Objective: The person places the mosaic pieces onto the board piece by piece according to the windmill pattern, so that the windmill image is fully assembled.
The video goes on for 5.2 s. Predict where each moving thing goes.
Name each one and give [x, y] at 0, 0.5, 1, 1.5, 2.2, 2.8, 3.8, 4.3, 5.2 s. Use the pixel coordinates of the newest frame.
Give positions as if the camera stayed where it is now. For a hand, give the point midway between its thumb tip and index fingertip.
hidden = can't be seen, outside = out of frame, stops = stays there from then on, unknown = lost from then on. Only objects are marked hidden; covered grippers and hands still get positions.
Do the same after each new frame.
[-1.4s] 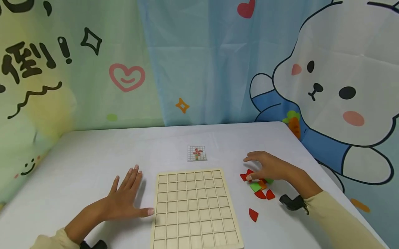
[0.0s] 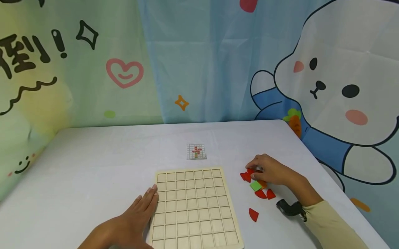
red quarter-circle mosaic piece: [251, 171] [254, 165] [246, 162] [234, 160] [214, 165] [203, 169] [191, 184] stops
right hand: [252, 172] [255, 163] [249, 160] [238, 157] [218, 162] [207, 167] [196, 179] stops

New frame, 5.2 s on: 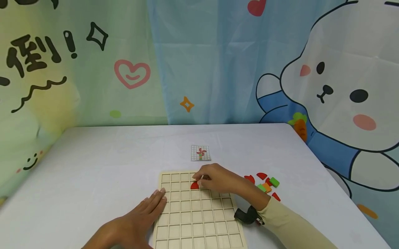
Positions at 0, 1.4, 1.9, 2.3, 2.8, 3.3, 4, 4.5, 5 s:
red quarter-circle mosaic piece: [252, 179] [252, 179] [252, 179] [252, 178] [253, 171] [252, 169] [248, 171] [240, 169] [241, 167]
right hand: [201, 179] [249, 174] [254, 175] [253, 177] [257, 172] [254, 172] [251, 171] [244, 168] [243, 164]

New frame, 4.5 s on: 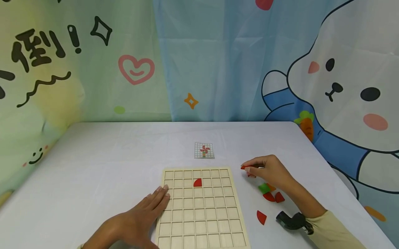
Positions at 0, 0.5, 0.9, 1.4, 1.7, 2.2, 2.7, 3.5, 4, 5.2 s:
red quarter-circle mosaic piece: [244, 167] [245, 166] [244, 168] [240, 168] [236, 167] [229, 167] [219, 172] [202, 185] [199, 191] [199, 192]
right hand: [248, 167] [247, 163] [246, 163] [243, 163] [240, 163] [234, 164] [224, 170] [208, 181] [205, 186] [206, 188]

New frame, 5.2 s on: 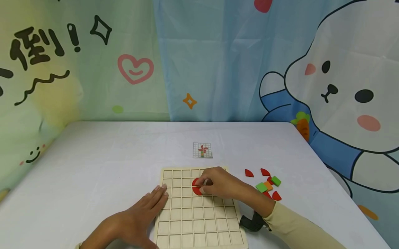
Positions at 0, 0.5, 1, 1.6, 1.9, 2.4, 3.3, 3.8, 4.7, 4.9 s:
red quarter-circle mosaic piece: [258, 214] [258, 214] [258, 214] [258, 214] [258, 214] [258, 214] [258, 214] [258, 216] [255, 206] [250, 197]
right hand: [204, 187] [207, 183] [218, 177] [235, 171] [240, 175] [247, 187] [256, 212] [256, 213] [256, 202] [253, 194]

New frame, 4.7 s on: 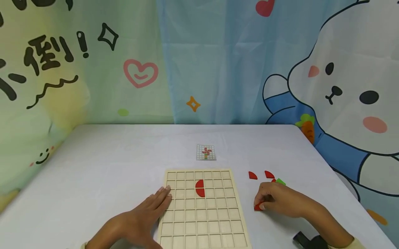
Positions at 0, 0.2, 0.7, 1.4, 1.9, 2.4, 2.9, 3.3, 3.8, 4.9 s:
red quarter-circle mosaic piece: [258, 207] [253, 199] [238, 191] [229, 186] [221, 187] [212, 190] [210, 193] stops
right hand: [259, 204] [256, 196] [242, 188] [233, 181] [224, 183] [216, 186] [213, 189] [213, 189] [214, 189] [212, 184]

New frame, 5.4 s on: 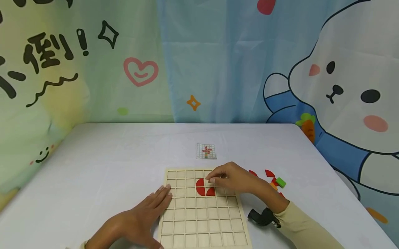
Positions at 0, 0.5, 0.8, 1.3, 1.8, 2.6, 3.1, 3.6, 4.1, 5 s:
red quarter-circle mosaic piece: [253, 173] [253, 173] [253, 173] [253, 173] [253, 173] [253, 172] [250, 169] [240, 169] [229, 178] [219, 190]
right hand: [213, 180] [229, 170] [242, 165] [253, 165] [253, 168] [253, 173] [252, 167] [243, 167] [232, 175] [222, 186]

